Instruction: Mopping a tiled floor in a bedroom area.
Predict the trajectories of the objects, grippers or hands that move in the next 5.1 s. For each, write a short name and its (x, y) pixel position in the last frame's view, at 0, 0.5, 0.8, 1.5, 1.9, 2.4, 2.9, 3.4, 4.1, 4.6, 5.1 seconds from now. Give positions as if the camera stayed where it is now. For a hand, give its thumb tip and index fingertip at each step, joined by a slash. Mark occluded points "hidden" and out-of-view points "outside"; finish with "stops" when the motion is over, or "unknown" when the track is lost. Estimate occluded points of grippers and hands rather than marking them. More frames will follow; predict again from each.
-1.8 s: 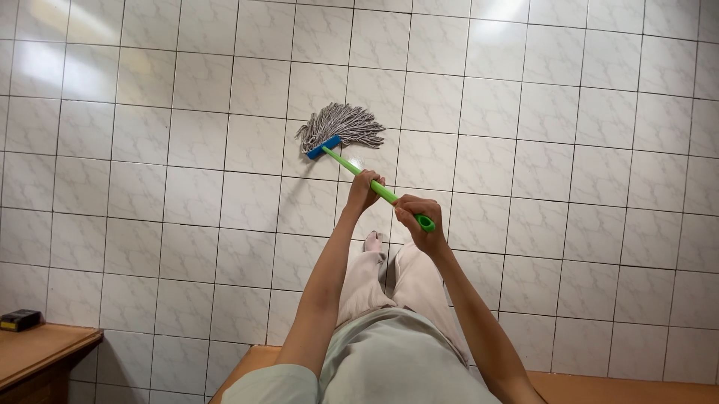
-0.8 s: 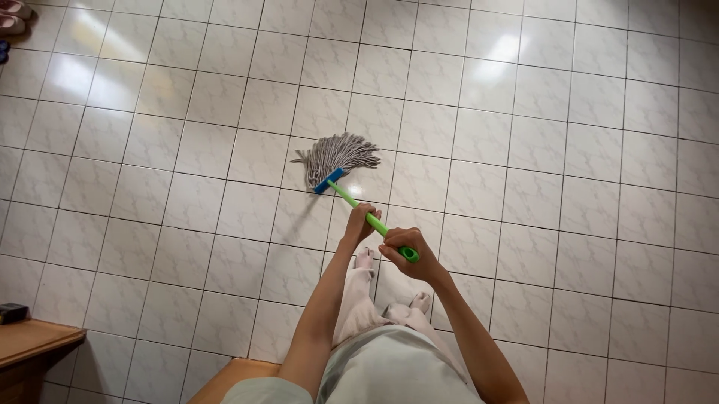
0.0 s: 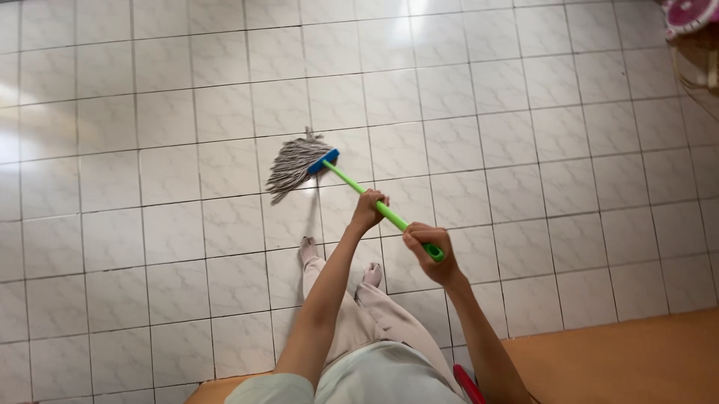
string mop with green handle: (343, 176) (437, 192) (404, 191) (219, 237) (170, 259) (208, 283) (334, 255) (469, 276) (392, 307) (257, 337) (170, 357)
left hand: (386, 199)/(382, 205) (462, 223)/(455, 226) (435, 224)/(428, 226) (288, 234)/(287, 236) (242, 249)/(239, 257) (270, 263)/(266, 276) (382, 257)/(374, 267) (493, 297)/(484, 299) (431, 312)/(433, 307) (327, 314)/(328, 312) (246, 323)/(245, 333)
right hand: (407, 235)/(413, 246) (502, 252)/(497, 272) (473, 250)/(468, 276) (288, 247)/(304, 265) (230, 274)/(246, 288) (267, 298)/(283, 311) (418, 313)/(425, 338) (562, 378)/outside (494, 382)/outside (348, 360)/(362, 383) (242, 384)/(256, 395)

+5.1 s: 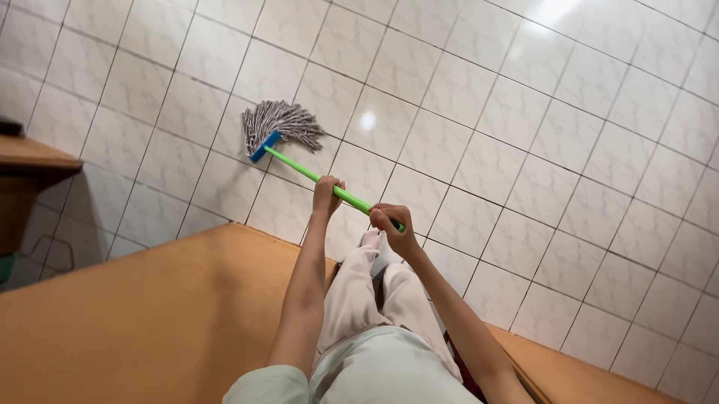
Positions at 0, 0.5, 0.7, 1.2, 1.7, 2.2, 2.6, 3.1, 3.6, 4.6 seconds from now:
string mop with green handle: (292, 164) (282, 198) (295, 220) (382, 237) (555, 252) (573, 311) (501, 282) (352, 251) (323, 261) (567, 378)
left hand: (343, 181)/(337, 190) (332, 192)/(329, 204) (343, 207)/(340, 219) (416, 226)/(413, 238) (559, 275)/(544, 277) (562, 333)/(560, 329) (511, 302)/(512, 299) (387, 253)/(387, 254) (354, 256)/(349, 266) (551, 383)/(537, 380)
right hand: (375, 211)/(379, 228) (357, 222)/(371, 233) (373, 241)/(390, 250) (481, 272)/(489, 292) (679, 363)/(657, 388) outside (656, 388)/outside (456, 297)/(449, 318) (389, 318)/(395, 331) outside

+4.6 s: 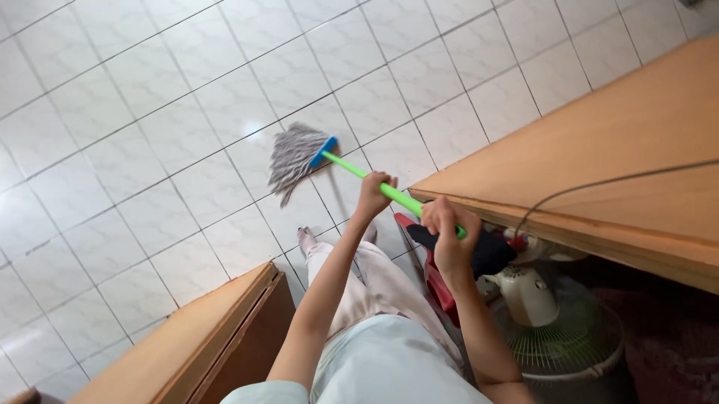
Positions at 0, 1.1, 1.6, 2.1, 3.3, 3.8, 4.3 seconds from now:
string mop with green handle: (345, 165) (308, 188) (181, 248) (208, 244) (399, 119) (262, 128) (137, 190)
left hand: (395, 177)/(387, 186) (363, 206)/(365, 200) (248, 219)/(249, 225) (269, 215)/(272, 224) (440, 152)/(438, 152) (337, 139)/(339, 137) (218, 164)/(218, 176)
right hand: (445, 198)/(437, 228) (381, 217)/(383, 248) (223, 231)/(249, 246) (271, 219)/(294, 231) (493, 133)/(483, 170) (360, 93)/(375, 125) (197, 138)/(214, 160)

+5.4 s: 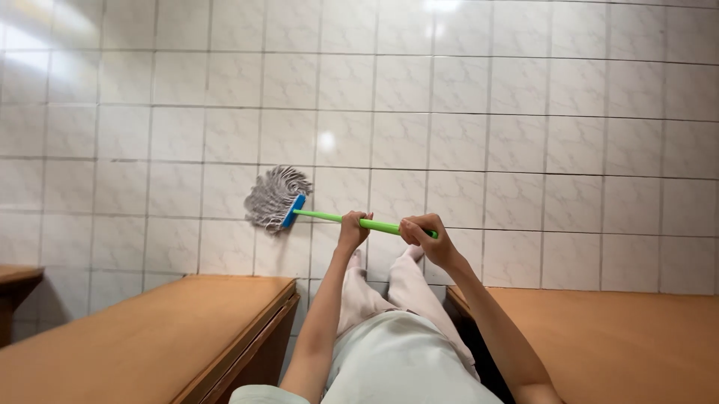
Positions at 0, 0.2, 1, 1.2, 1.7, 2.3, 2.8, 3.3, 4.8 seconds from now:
string mop with green handle: (318, 214) (358, 194) (562, 180) (553, 178) (429, 147) (282, 133) (284, 133) (371, 103) (488, 65)
left hand: (371, 213)/(364, 225) (407, 198)/(396, 209) (576, 221)/(563, 222) (562, 222)/(552, 222) (466, 181)/(467, 180) (330, 144)/(326, 154) (334, 146)/(329, 155) (410, 128)/(404, 137) (514, 110)/(506, 115)
right hand: (405, 222)/(420, 240) (455, 202)/(466, 226) (690, 232)/(669, 262) (668, 226)/(649, 255) (563, 162)/(559, 193) (349, 131)/(360, 149) (353, 130)/(367, 148) (463, 106)/(471, 129) (600, 64)/(596, 96)

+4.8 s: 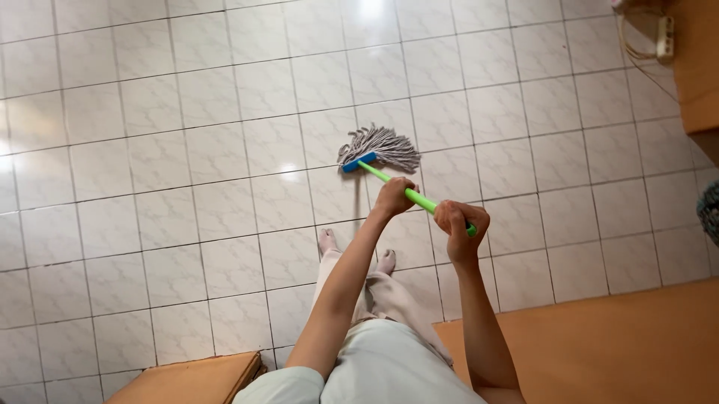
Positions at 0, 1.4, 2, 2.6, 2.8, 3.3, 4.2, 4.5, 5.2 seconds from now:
string mop with green handle: (374, 172) (189, 178) (218, 162) (365, 90) (430, 80) (431, 78) (196, 86) (170, 88) (197, 81)
left hand: (418, 190)/(413, 194) (255, 176)/(254, 188) (281, 166)/(279, 177) (415, 121)/(409, 129) (467, 129)/(460, 133) (464, 123)/(457, 128) (264, 102)/(260, 113) (241, 108)/(237, 119) (257, 105)/(257, 115)
right hand: (451, 201)/(456, 228) (243, 184)/(260, 200) (282, 161)/(300, 177) (459, 92)/(460, 122) (515, 97)/(512, 127) (500, 85)/(496, 114) (262, 64)/(276, 83) (226, 75)/(241, 92) (245, 79)/(264, 92)

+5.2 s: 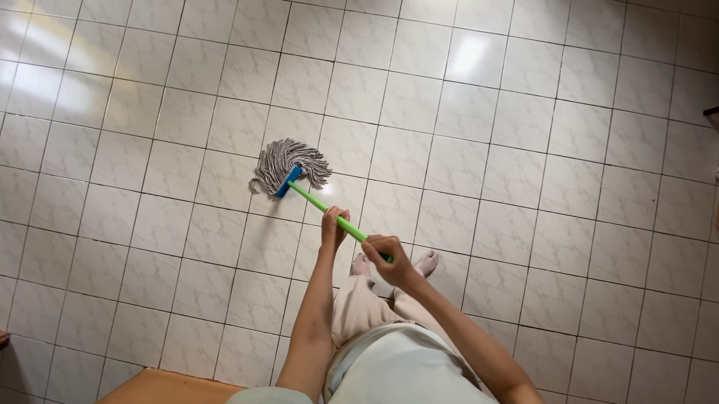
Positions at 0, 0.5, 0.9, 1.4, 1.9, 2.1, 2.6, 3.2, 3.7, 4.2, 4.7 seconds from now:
string mop with green handle: (309, 196) (448, 178) (566, 195) (557, 193) (451, 156) (388, 139) (306, 123) (301, 118) (320, 121) (405, 95) (574, 104)
left hand: (348, 211)/(344, 219) (479, 202)/(468, 208) (569, 235)/(555, 237) (559, 229)/(548, 230) (481, 190)/(473, 192) (428, 167)/(421, 173) (352, 143)/(347, 153) (351, 135)/(344, 146) (360, 145)/(355, 155) (431, 130)/(424, 139) (577, 154)/(564, 159)
right hand: (363, 245)/(375, 257) (546, 223)/(545, 250) (664, 259)/(650, 285) (632, 247)/(618, 269) (547, 182)/(540, 212) (475, 151)/(476, 178) (364, 135)/(371, 155) (357, 120)/(368, 137) (369, 147)/(383, 157) (474, 123)/(488, 135) (649, 129)/(653, 148)

